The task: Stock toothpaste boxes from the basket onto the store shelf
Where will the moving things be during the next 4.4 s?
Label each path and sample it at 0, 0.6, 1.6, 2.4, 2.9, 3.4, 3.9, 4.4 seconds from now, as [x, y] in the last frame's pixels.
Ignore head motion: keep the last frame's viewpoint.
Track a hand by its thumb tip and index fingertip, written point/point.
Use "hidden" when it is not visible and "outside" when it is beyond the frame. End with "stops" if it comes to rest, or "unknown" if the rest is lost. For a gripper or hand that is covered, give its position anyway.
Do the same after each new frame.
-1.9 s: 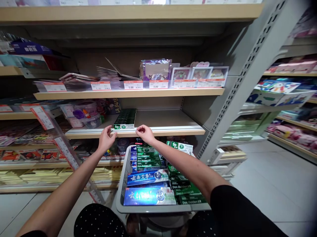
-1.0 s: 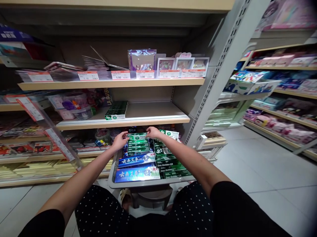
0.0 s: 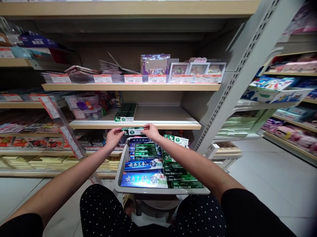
green and white toothpaste box: [133, 131] [124, 121] [125, 119] stops
green and white toothpaste box: [176, 140] [176, 140] [176, 140] [176, 140] [176, 140] [176, 139] [158, 137] [145, 147]
left hand: [125, 132]/[122, 129] [116, 122]/[114, 119] [118, 118]/[115, 117] [116, 118]/[113, 115] [149, 135]/[148, 131] [171, 135]/[168, 135] [149, 135]/[148, 143] [135, 143]/[136, 146]
right hand: [141, 132]/[143, 128] [131, 122]/[133, 119] [133, 119]/[134, 117] [133, 118]/[135, 116] [186, 126]/[187, 126] unknown

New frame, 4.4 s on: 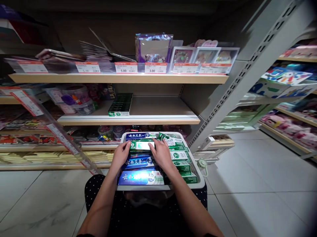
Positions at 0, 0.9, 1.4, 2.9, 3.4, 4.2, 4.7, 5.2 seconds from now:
green and white toothpaste box: [142, 145] [119, 117] stops
green and white toothpaste box: hidden hidden hidden [142, 146] [142, 147] [140, 146] [136, 141] [116, 108]
left hand: [131, 142]/[132, 144] [111, 116]/[110, 115] [109, 115]/[108, 113] [113, 130]/[111, 127] [132, 150]/[131, 142] [129, 148]/[130, 145] [126, 145]/[124, 139] [109, 109]/[104, 107]
right hand: [150, 143]/[151, 139] [128, 118]/[131, 115] [127, 117]/[128, 112] [147, 124]/[147, 122] [153, 153]/[150, 145] [154, 151]/[146, 145] [146, 141]/[144, 138] [126, 109]/[128, 106]

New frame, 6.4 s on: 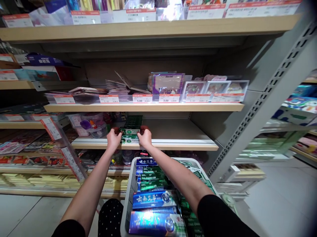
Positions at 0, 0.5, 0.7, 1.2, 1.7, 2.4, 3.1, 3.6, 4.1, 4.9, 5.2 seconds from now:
green and white toothpaste box: [193, 177] [193, 177] [193, 177] [192, 182] [186, 180] [168, 173] [127, 137] [129, 133] stops
green and white toothpaste box: hidden [199, 188] [199, 188] [199, 188] [199, 188] [199, 188] [199, 188] [199, 188] [199, 188] [199, 188] [191, 183]
left hand: [122, 132]/[119, 130] [146, 163]/[146, 158] [164, 185]/[165, 181] [177, 187]/[174, 177] [170, 177]/[164, 171] [154, 171]/[150, 164] [119, 136]/[117, 132] [122, 132]/[120, 130] [122, 132]/[119, 128] [156, 169]/[157, 164] [172, 179]/[174, 173]
right hand: [139, 132]/[140, 128] [172, 146]/[171, 142] [190, 166]/[187, 159] [199, 181]/[196, 174] [196, 178]/[196, 173] [178, 173]/[179, 166] [137, 137]/[139, 134] [139, 133]/[140, 130] [138, 133]/[140, 130] [183, 153]/[183, 147] [188, 174]/[188, 166]

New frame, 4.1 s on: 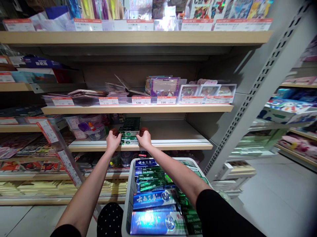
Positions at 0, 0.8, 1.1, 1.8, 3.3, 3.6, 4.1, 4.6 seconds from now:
green and white toothpaste box: [197, 180] [197, 180] [189, 178] [188, 172] [154, 150] [131, 137] [128, 136] [129, 134]
left hand: [121, 133]/[118, 129] [155, 168]/[156, 164] [171, 177]/[173, 171] [170, 176]/[167, 164] [142, 149]/[140, 145] [123, 138]/[120, 133] [120, 136]/[118, 133] [121, 133]/[119, 131]
right hand: [137, 134]/[138, 131] [181, 151]/[181, 146] [186, 171]/[186, 164] unknown

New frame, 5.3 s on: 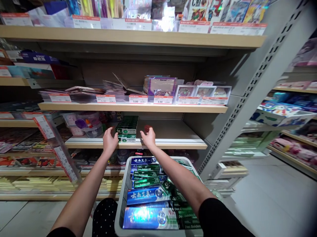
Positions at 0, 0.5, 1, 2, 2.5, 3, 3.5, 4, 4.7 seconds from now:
green and white toothpaste box: [173, 170] [173, 170] [177, 180] [170, 179] [168, 178] [164, 173] [128, 135] [125, 134] [126, 133]
left hand: [118, 133]/[115, 128] [138, 162]/[139, 157] [166, 196]/[167, 183] [155, 178]/[155, 175] [155, 178]/[152, 172] [152, 173]/[148, 168] [118, 135]/[117, 131] [117, 133]/[116, 130] [117, 132]/[117, 130]
right hand: [141, 131]/[145, 128] [171, 145]/[174, 140] [186, 173]/[181, 165] [178, 176]/[176, 168] [179, 175]/[178, 173] [173, 168]/[173, 164] [136, 137]/[139, 132] [134, 134]/[136, 131] [134, 132]/[136, 130]

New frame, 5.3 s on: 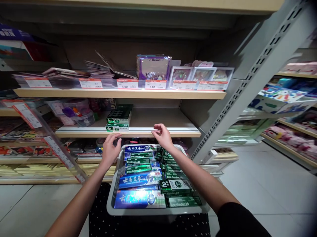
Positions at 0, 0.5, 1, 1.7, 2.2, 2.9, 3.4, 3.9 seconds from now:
green and white toothpaste box: [139, 155] [141, 156] [140, 158] [140, 157] [139, 156] [119, 126] [116, 124] [116, 123]
left hand: [120, 139]/[122, 135] [132, 158]/[130, 153] [132, 160]/[130, 154] [129, 156]/[128, 154] [129, 156]/[127, 154] [110, 125]/[108, 122] [108, 124]/[106, 120] [109, 121]/[107, 120]
right hand: [153, 131]/[154, 127] [152, 160]/[152, 154] [151, 160]/[151, 151] [151, 154]/[149, 150] [149, 156]/[149, 151] [130, 126]/[133, 123] [126, 124]/[128, 121] [127, 122]/[128, 120]

